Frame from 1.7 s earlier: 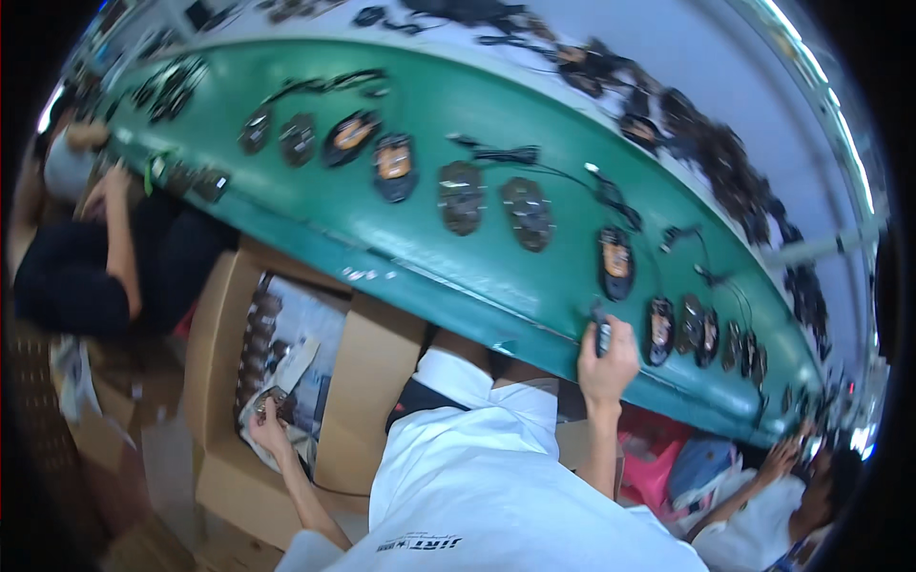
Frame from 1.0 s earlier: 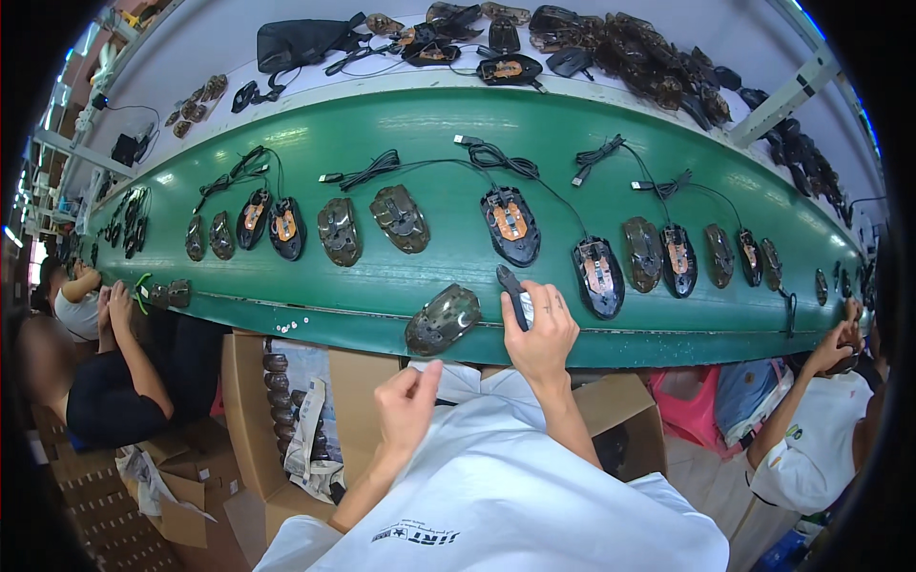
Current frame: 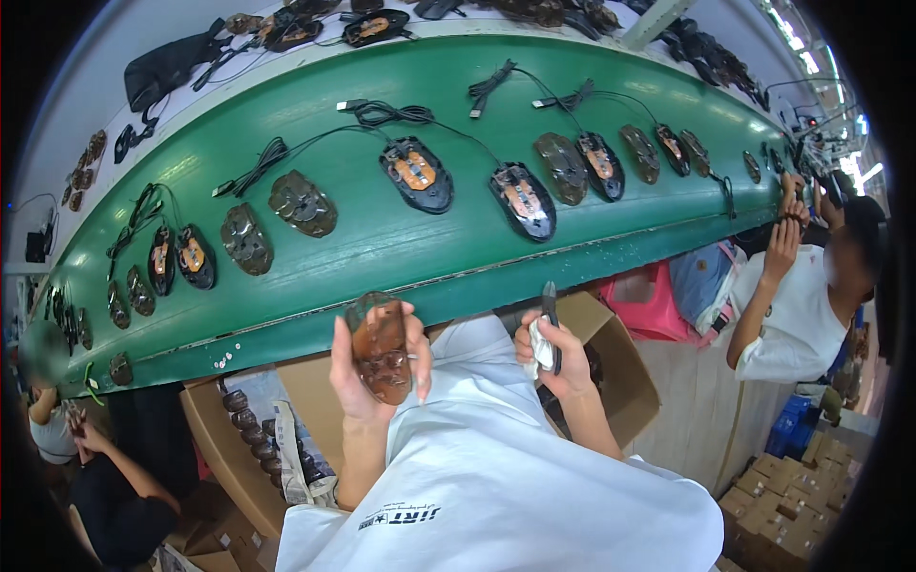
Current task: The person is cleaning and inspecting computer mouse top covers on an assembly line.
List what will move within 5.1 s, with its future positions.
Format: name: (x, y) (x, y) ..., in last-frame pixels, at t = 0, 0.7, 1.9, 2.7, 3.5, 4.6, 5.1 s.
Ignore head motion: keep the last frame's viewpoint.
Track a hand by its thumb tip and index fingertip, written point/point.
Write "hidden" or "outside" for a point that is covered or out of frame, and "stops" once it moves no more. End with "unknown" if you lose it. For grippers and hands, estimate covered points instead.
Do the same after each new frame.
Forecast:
translucent brown mouse cover: (381, 347) (364, 368) (330, 358) (394, 348) (312, 343) (323, 361) (310, 354)
cutting pliers with white cloth wrap: (548, 326) (392, 342) (362, 356) (445, 290) (355, 351) (352, 345) (340, 355)
left hand: (330, 312)/(405, 295) (305, 347)/(372, 317) (283, 388)/(319, 311) (343, 329)/(396, 318) (271, 341)/(338, 314) (284, 349)/(338, 343) (266, 347)/(328, 324)
right hand: (547, 333)/(534, 323) (422, 335)/(390, 312) (412, 347)/(385, 324) (422, 321)/(423, 307) (382, 335)/(352, 316) (379, 339)/(376, 338) (370, 341)/(356, 329)

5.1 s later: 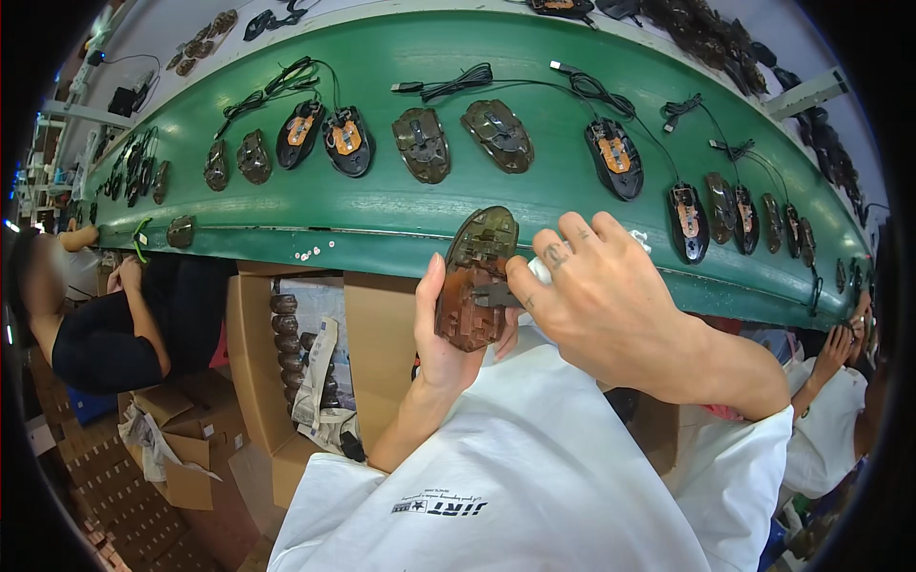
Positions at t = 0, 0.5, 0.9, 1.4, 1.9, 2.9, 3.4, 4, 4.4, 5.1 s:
translucent brown mouse cover: (477, 279) (477, 279) (470, 276) (460, 267) (459, 260) (451, 266) (452, 277) (438, 268) (440, 273) (423, 269)
cutting pliers with white cloth wrap: (518, 290) (514, 296) (510, 296) (499, 287) (501, 285) (492, 284) (483, 289) (479, 288) (472, 284) (459, 297)
left hand: (427, 255)/(507, 256) (425, 263)/(512, 262) (419, 259)/(501, 254) (416, 249)/(492, 250) (416, 242)/(491, 249) (411, 245)/(478, 255) (409, 251)/(472, 255) (396, 246)/(466, 258) (403, 245)/(464, 255) (388, 241)/(456, 251)
right hand: (555, 286)/(550, 269) (556, 295)/(541, 272) (550, 295)/(528, 266) (533, 287)/(515, 264) (528, 291)/(507, 268) (515, 290)/(494, 261) (524, 287)/(514, 268) (512, 286)/(494, 256) (507, 280)/(499, 260) (496, 309)/(481, 282)

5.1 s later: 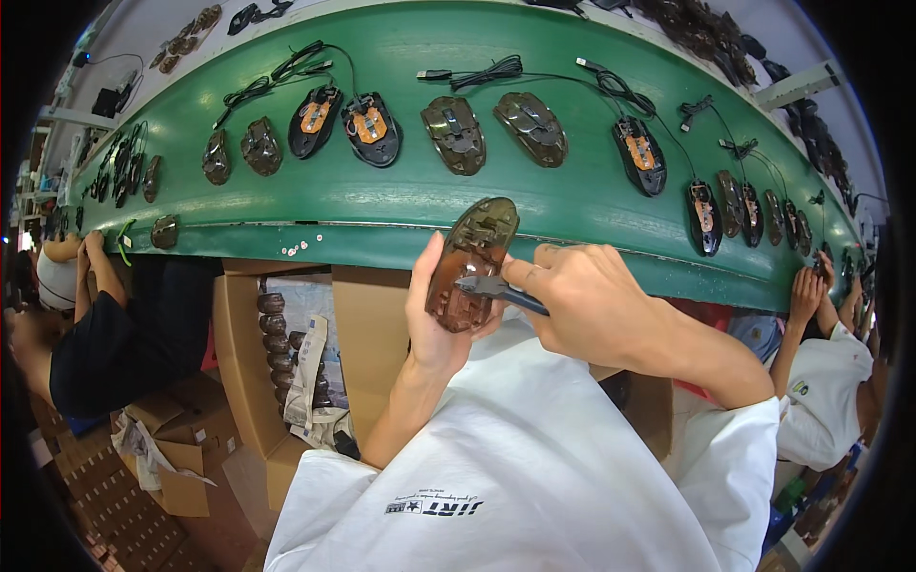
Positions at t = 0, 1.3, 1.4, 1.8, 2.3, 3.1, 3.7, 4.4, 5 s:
translucent brown mouse cover: (471, 265) (437, 253) (441, 256) (453, 266) (461, 272) (451, 268) (433, 255) (361, 237) (176, 244)
cutting pliers with white cloth wrap: (505, 292) (595, 224) (582, 246) (504, 281) (499, 284) (489, 288) (552, 284) (595, 317) (480, 222)
left hand: (434, 235)/(503, 245) (395, 236)/(486, 241) (398, 237)/(490, 243) (408, 249)/(488, 246) (419, 250)/(480, 246) (421, 240)/(477, 252) (404, 232)/(477, 252) (328, 230)/(392, 231) (171, 224)/(185, 254)
right hand: (543, 303)/(528, 276) (600, 241)/(593, 205) (600, 258)/(588, 219) (539, 275)/(518, 244) (534, 278)/(521, 252) (529, 291)/(508, 263) (529, 288)/(521, 265) (597, 297)/(580, 294) (477, 224)/(479, 206)

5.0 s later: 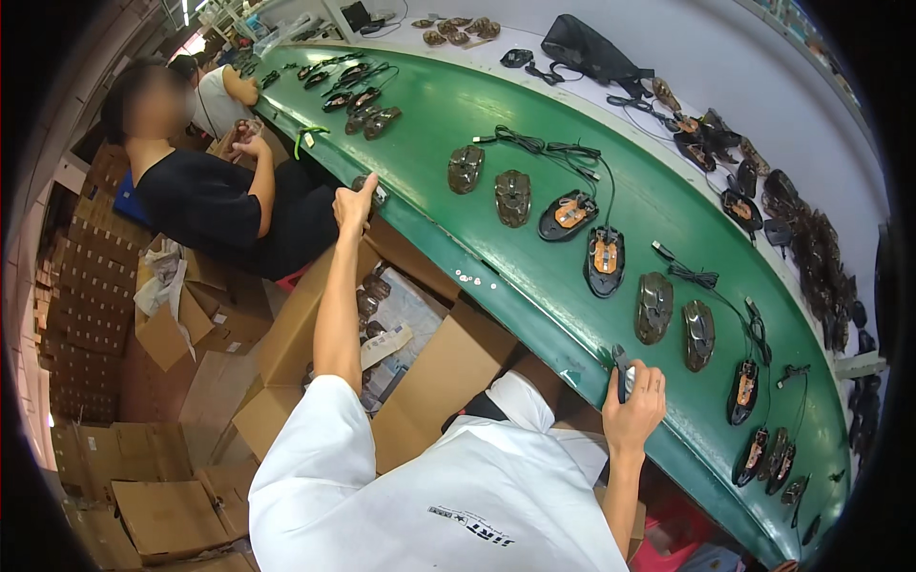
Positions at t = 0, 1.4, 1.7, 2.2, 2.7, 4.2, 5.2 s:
translucent brown mouse cover: (368, 193) (365, 171) stops
translucent brown mouse cover: hidden hidden (379, 345) (375, 336) (373, 340) (341, 323) (601, 382)
cutting pliers with white cloth wrap: (623, 375) (644, 385) (644, 385) (628, 382) (637, 376) (622, 367) (635, 415)
folded newspaper strip: (381, 347) (335, 334) (356, 317) stops
left hand: (374, 174)/(362, 205) (359, 349)/(348, 335) (390, 340)/(380, 329) (394, 335)/(388, 323) (379, 347)/(374, 338) (337, 325)/(341, 328) (578, 386)/(602, 353)
right hand: (618, 374)/(631, 364) (635, 379)/(649, 370) (634, 379)/(650, 372) (624, 379)/(638, 369) (630, 370)/(644, 363) (619, 366)/(634, 357) (599, 417)/(610, 415)

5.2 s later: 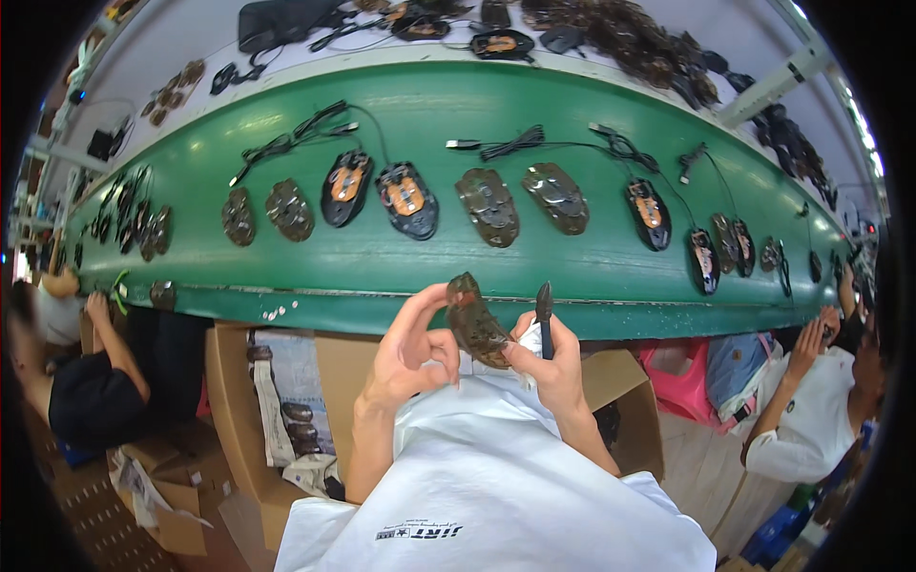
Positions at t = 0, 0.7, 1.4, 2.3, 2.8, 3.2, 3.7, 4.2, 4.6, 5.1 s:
translucent brown mouse cover: (477, 322) (427, 349) (419, 355) (387, 351) (387, 350) (379, 340) (441, 332) (373, 326) (366, 333) (376, 340)
cutting pliers with white cloth wrap: (542, 320) (474, 339) (445, 343) (416, 352) (414, 357) (438, 341) (509, 293) (434, 342) (404, 351) (397, 344)
left hand: (448, 351)/(452, 297) (377, 311)/(451, 300) (357, 327)/(423, 299) (329, 342)/(396, 302) (324, 350)/(401, 308) (332, 319)/(384, 299) (402, 324)/(439, 297) (332, 301)/(403, 284) (323, 310)/(400, 293) (337, 305)/(397, 293)
right hand: (507, 349)/(516, 339) (499, 338)/(488, 313) (479, 340)/(452, 309) (456, 354)/(435, 320) (459, 353)/(442, 323) (458, 337)/(441, 310) (474, 316)/(485, 297) (451, 344)/(441, 321) (430, 342)/(414, 320) (427, 334)/(421, 324)

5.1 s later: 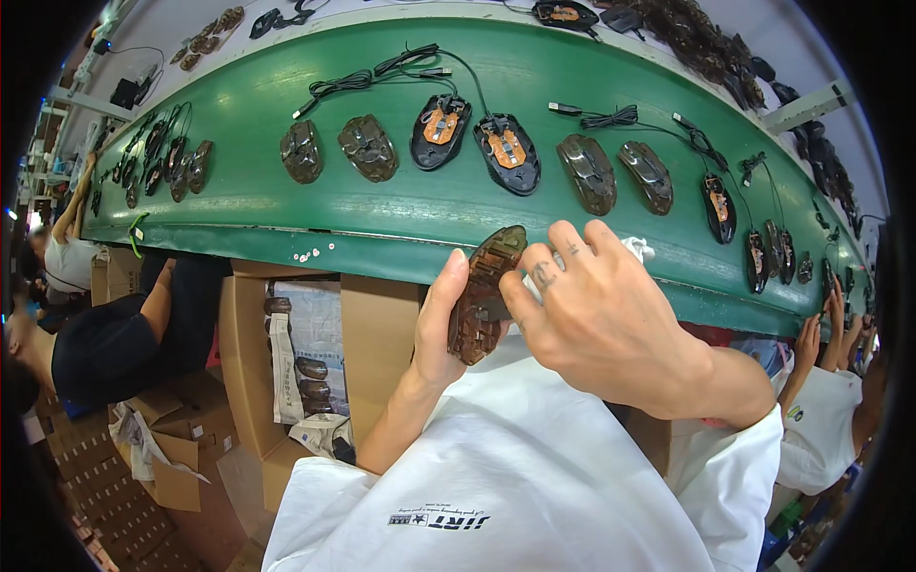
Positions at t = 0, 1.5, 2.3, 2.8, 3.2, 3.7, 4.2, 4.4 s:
translucent brown mouse cover: (484, 295) (460, 289) (456, 278) (457, 282) (454, 285) (436, 276) (408, 273) (415, 272)
cutting pliers with white cloth wrap: (515, 300) (494, 309) (502, 300) (492, 302) (485, 305) (468, 307) (540, 245) (567, 239)
left hand: (446, 252)/(508, 246) (414, 252)/(499, 246) (429, 238)/(499, 248) (420, 242)/(490, 245) (417, 245)/(483, 243) (400, 242)/(478, 249) (370, 242)/(448, 240) (379, 243)/(456, 243)
right hand: (548, 292)/(546, 280) (539, 307)/(524, 287) (517, 331)/(506, 307) (520, 306)/(506, 280) (519, 303)/(499, 281) (500, 296)/(487, 279) (542, 260)/(535, 227) (591, 255)/(581, 220)

